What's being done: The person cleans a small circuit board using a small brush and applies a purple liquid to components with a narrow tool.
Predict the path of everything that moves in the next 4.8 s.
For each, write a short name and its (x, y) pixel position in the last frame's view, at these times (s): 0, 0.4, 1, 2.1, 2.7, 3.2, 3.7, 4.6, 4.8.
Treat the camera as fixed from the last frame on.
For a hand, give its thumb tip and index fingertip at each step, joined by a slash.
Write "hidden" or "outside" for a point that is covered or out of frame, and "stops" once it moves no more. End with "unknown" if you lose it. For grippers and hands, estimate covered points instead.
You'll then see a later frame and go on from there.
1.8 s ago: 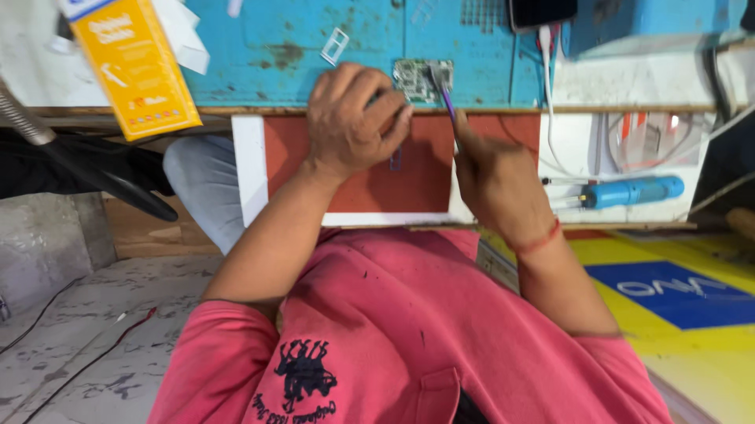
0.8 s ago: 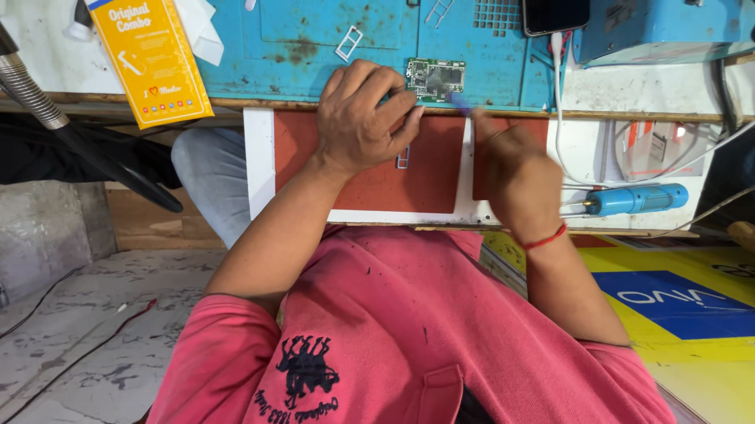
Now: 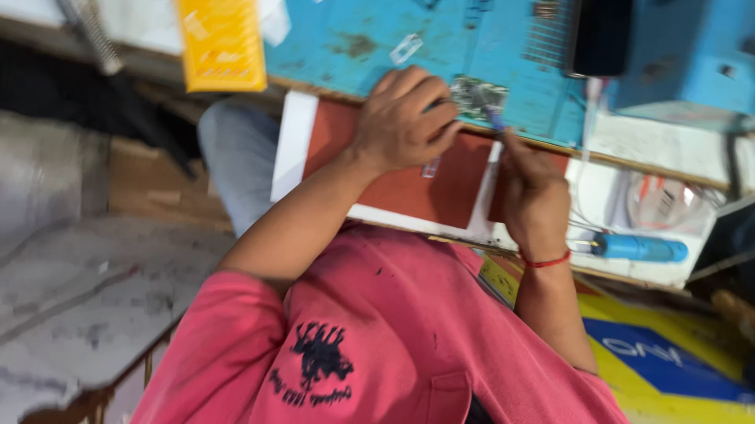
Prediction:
small purple-handled brush: (495, 121) (490, 130) (505, 135) (480, 133) (494, 131) (505, 131) (492, 126) stops
left hand: (455, 127)/(445, 118) (453, 132)/(447, 122) (453, 148)/(453, 132) (456, 142)/(453, 126) (449, 139)/(440, 132) (442, 134)/(432, 131) (449, 130)/(439, 126) (443, 131)/(439, 126) (447, 128)/(447, 120)
right hand: (515, 166)/(505, 128) (503, 178)/(499, 141) (518, 179)/(517, 156) (506, 165)/(498, 149) (500, 156)/(497, 136) (513, 167)/(504, 142) (495, 177)/(490, 147) (501, 174)/(494, 147) (504, 165)/(502, 137)

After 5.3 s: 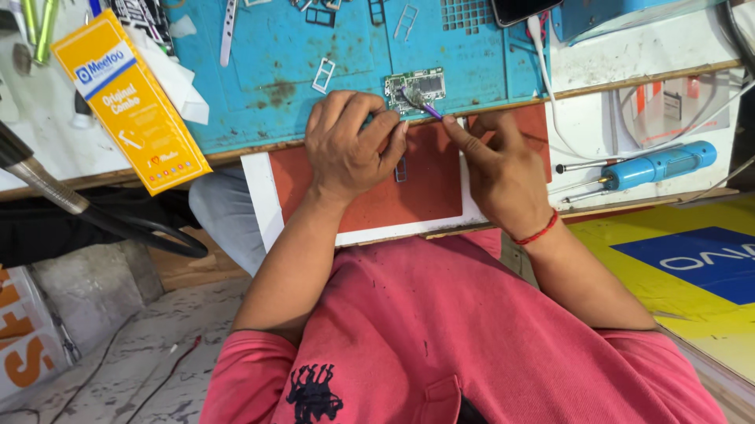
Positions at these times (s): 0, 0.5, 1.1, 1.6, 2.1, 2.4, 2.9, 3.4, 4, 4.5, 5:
small purple-handled brush: (431, 111) (417, 108) (441, 109) (456, 87) (447, 91) (441, 113) (444, 95) (462, 101) (457, 94) (446, 113) (439, 84)
right hand: (475, 143)/(452, 114) (464, 144)/(435, 115) (476, 139)/(458, 110) (479, 132)/(464, 106) (476, 131)/(457, 103) (486, 149)/(459, 116) (478, 140)/(458, 106) (491, 140)/(472, 110) (492, 131)/(469, 100) (484, 153)/(461, 119) (473, 138)/(458, 104)

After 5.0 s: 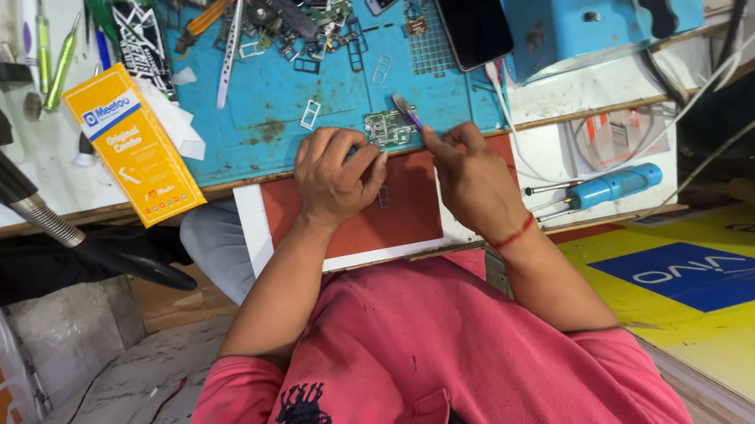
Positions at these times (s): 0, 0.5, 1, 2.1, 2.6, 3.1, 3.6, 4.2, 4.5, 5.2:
small purple-handled brush: (414, 119) (429, 136) (415, 130) (398, 140) (396, 137) (409, 139) (405, 150) (421, 140) (410, 149) (394, 150)
left hand: (383, 154)/(375, 152) (383, 150)/(375, 148) (379, 149)/(370, 149) (381, 171)/(374, 143) (383, 176)/(380, 141) (381, 174)/(374, 143) (380, 179)/(370, 156) (374, 173)/(373, 153) (374, 173)/(374, 157) (369, 177)/(369, 159)
right hand: (447, 166)/(432, 136) (449, 169)/(434, 140) (441, 165)/(424, 141) (449, 157)/(418, 137) (443, 157)/(416, 132) (446, 161)/(427, 140) (444, 173)/(422, 150) (454, 168)/(433, 144) (456, 170)/(429, 150) (428, 175)/(407, 154)

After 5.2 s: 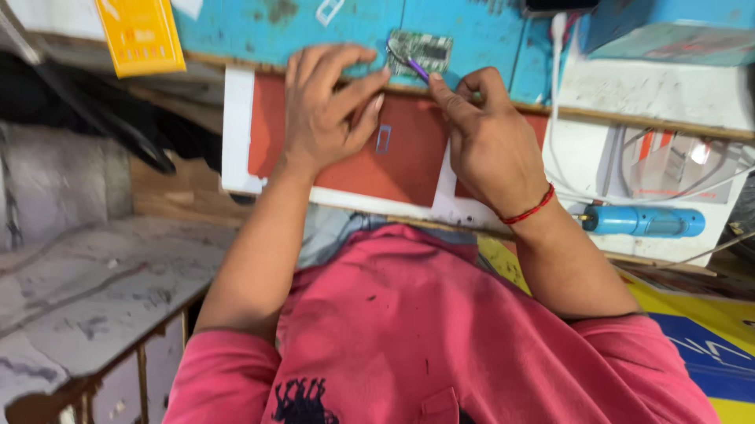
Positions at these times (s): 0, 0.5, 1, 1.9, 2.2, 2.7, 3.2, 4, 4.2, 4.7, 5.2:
small purple-handled brush: (418, 69) (453, 58) (465, 76) (456, 83) (461, 75) (478, 78) (452, 85) (422, 85) (436, 84) (453, 82) (445, 74)
small green circuit board: (419, 54) (419, 54) (419, 54) (436, 61) (437, 65) (431, 63) (434, 56) (432, 59) stops
left hand: (380, 99)/(386, 73) (378, 99)/(395, 70) (386, 101)/(390, 68) (420, 93)/(417, 28) (422, 97)/(412, 37) (412, 92)/(412, 35) (416, 85)/(417, 25) (416, 90)/(410, 27) (411, 96)/(408, 34) stops
right hand: (449, 115)/(432, 79) (475, 118)/(455, 76) (478, 138)/(466, 94) (463, 131)/(463, 90) (464, 132)/(464, 93) (510, 123)/(490, 85) (482, 114)/(472, 79) (472, 121)/(449, 79) (472, 122)/(453, 76) (475, 127)/(461, 81) (469, 126)/(452, 80)

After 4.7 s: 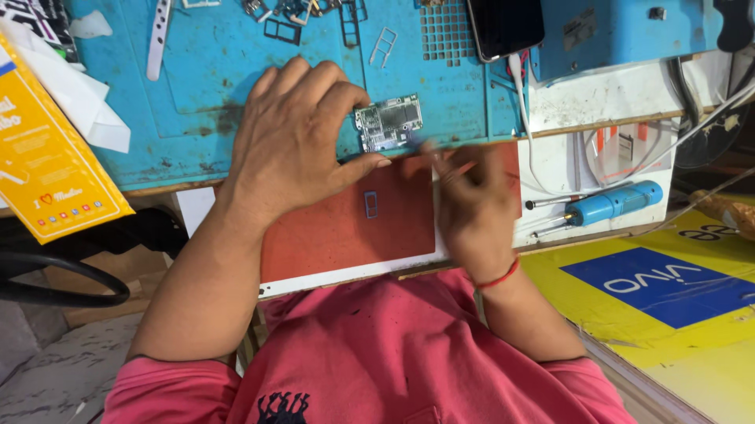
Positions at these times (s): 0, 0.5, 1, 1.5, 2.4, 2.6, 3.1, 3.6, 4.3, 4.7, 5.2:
small purple-handled brush: (416, 140) (406, 134) (438, 129) (438, 116) (417, 136) (408, 145) (407, 108) (404, 146) (396, 159) (427, 120) (422, 116)
small green circuit board: (388, 122) (388, 125) (387, 125) (385, 112) (380, 113) (382, 112) (380, 107) (384, 105) (388, 109) stops
left hand: (380, 163)/(356, 106) (382, 167)/(358, 106) (378, 165)/(359, 107) (371, 152)/(361, 95) (372, 153)/(366, 90) (377, 154)/(367, 86) (369, 145)/(364, 87) (376, 146)/(373, 80) (378, 153)/(378, 88) stops
right hand: (447, 180)/(427, 142) (442, 180)/(418, 143) (470, 175)/(449, 146) (453, 166)/(442, 142) (439, 191)/(427, 146) (437, 196)/(423, 153) (436, 178)/(424, 134) (437, 192)/(421, 147) (446, 195)/(422, 159) (450, 173)/(434, 135) (452, 177)/(432, 134)

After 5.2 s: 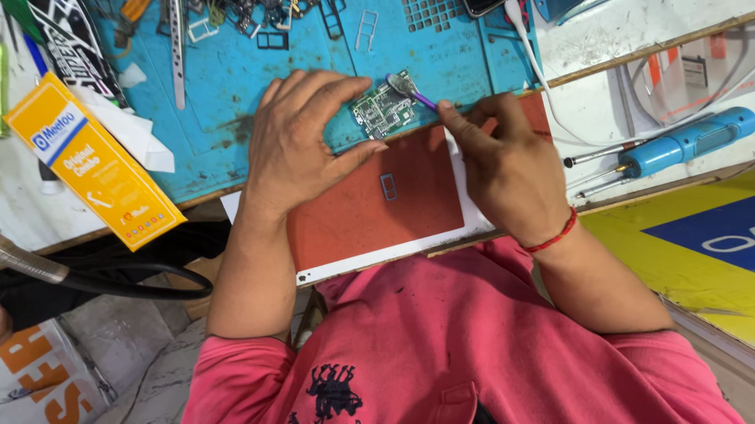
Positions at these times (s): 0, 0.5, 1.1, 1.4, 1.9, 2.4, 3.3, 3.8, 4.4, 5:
small purple-handled brush: (423, 100) (416, 103) (405, 141) (411, 135) (418, 134) (416, 136) (430, 111) (429, 111) (389, 143) (419, 128)
right hand: (468, 155)/(435, 117) (456, 149)/(431, 116) (461, 172)/(429, 137) (458, 169)/(431, 134) (467, 168)/(432, 135) (467, 168)/(432, 137) (467, 156)/(439, 123) (461, 157)/(437, 121) (452, 177)/(412, 140) (461, 166)/(435, 139)

